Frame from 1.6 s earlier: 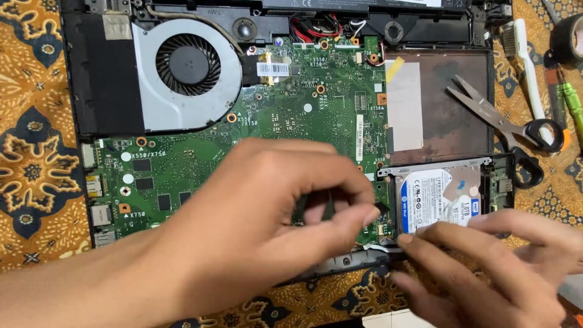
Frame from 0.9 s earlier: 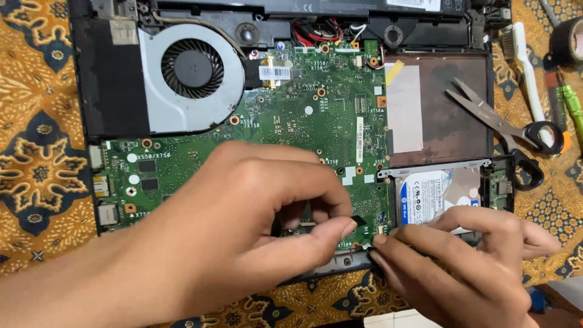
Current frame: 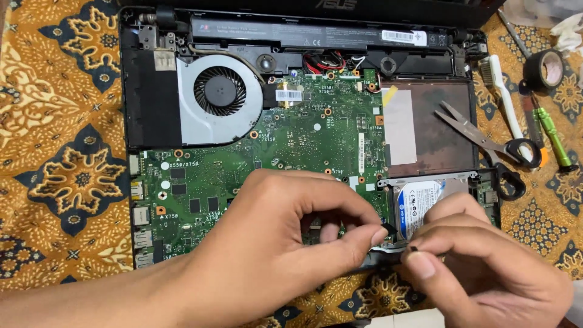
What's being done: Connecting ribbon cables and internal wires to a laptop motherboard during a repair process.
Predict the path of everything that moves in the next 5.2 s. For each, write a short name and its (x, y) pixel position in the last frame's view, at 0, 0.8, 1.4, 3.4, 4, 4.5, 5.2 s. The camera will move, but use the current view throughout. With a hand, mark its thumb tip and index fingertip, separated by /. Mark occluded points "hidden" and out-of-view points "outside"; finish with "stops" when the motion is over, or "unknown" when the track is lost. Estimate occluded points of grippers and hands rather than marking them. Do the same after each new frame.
white ribbon cable with blue tip: (401, 250) (434, 203) (437, 229) (466, 231) (466, 262) (467, 280) (478, 261)
small piece of black tape: (389, 230) (418, 175) (431, 152) stops
left hand: (376, 232)/(380, 235) (393, 283)/(395, 256) (364, 240)/(359, 217) (397, 260)/(389, 274) (403, 272)/(394, 270) (390, 256)/(388, 249) (361, 234)/(342, 244)
right hand: (411, 246)/(414, 239) (412, 260)/(417, 251) (438, 161)/(447, 149) (516, 280)/(534, 238) (408, 289)/(431, 241) (411, 270)/(437, 231) (405, 233)/(420, 214)

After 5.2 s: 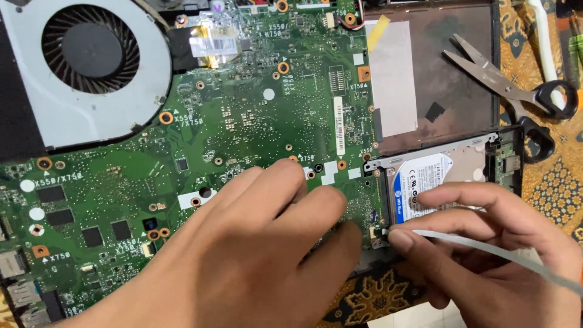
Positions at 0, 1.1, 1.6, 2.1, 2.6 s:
white ribbon cable with blue tip: (496, 251) (491, 260) (494, 268) (486, 270) (497, 258)
left hand: (340, 237)/(314, 253) (331, 225)/(297, 255) (326, 231)/(301, 252) (329, 230)/(303, 250) (324, 233)/(303, 254)
right hand: (401, 220)/(421, 192) (392, 222)/(416, 203) (388, 223)/(419, 202) (387, 227)/(417, 198) (391, 219)/(426, 198)

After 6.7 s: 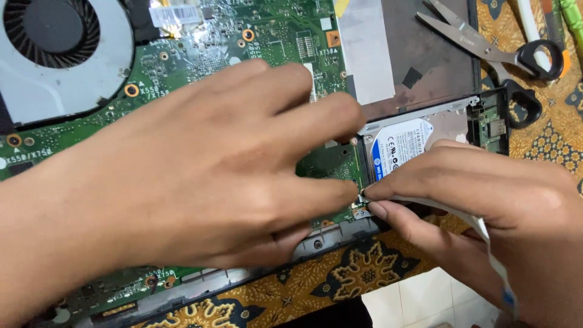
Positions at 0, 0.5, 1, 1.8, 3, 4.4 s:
white ribbon cable with blue tip: hidden hidden (478, 231) (474, 211) (471, 181) (466, 177)
left hand: (303, 229)/(337, 183) (311, 197)/(336, 185) (323, 192)/(333, 192) (319, 234)/(356, 198) (315, 171)/(338, 176) (336, 188)/(344, 179)

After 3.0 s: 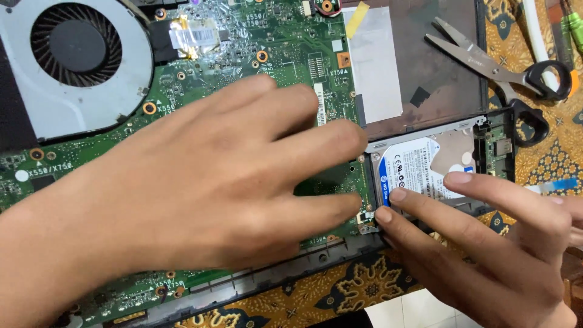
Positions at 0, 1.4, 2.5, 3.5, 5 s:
white ribbon cable with blue tip: (474, 197) (469, 193) (459, 190) (453, 191) (487, 196)
left hand: (320, 185)/(342, 190) (341, 201)/(349, 192) (341, 190)/(332, 192) (327, 197)/(322, 204) (373, 205)/(333, 194)
right hand: (393, 248)/(384, 209) (394, 227)/(385, 203) (397, 232)/(385, 204) (388, 265)/(381, 208) (530, 186)/(523, 161)

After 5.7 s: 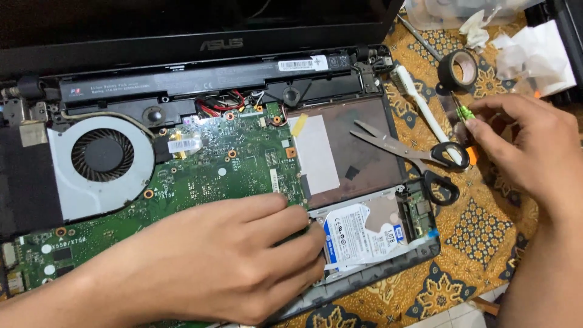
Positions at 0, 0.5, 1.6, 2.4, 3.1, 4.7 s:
white ribbon cable with blue tip: (387, 254) (367, 272) (381, 270) (378, 271) (384, 272) (401, 261)
green screwdriver: (467, 117) hidden (321, 299) (311, 303) (318, 305) (452, 181)
left hand: (317, 269)/(298, 258) (302, 253)/(294, 246) (298, 264)/(263, 273) (300, 262)/(258, 274) (297, 265)/(263, 272) (262, 238)/(233, 261)

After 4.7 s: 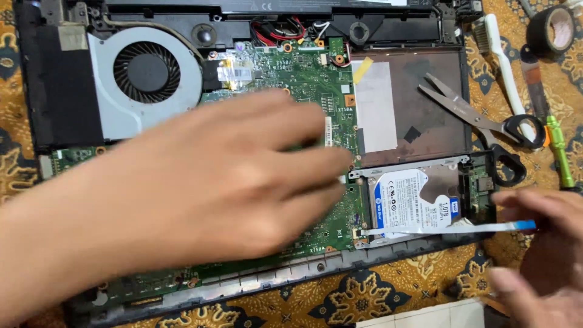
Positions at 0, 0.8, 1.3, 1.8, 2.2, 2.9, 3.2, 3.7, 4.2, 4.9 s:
left hand: (324, 171)/(288, 192) (84, 213)/(91, 177) (57, 246)/(111, 217) (109, 267)/(157, 225) (101, 256)/(165, 221) (327, 311)/(344, 234) (344, 307)/(355, 233) (342, 305)/(346, 228) (340, 296)/(346, 228) (353, 260)/(337, 225)

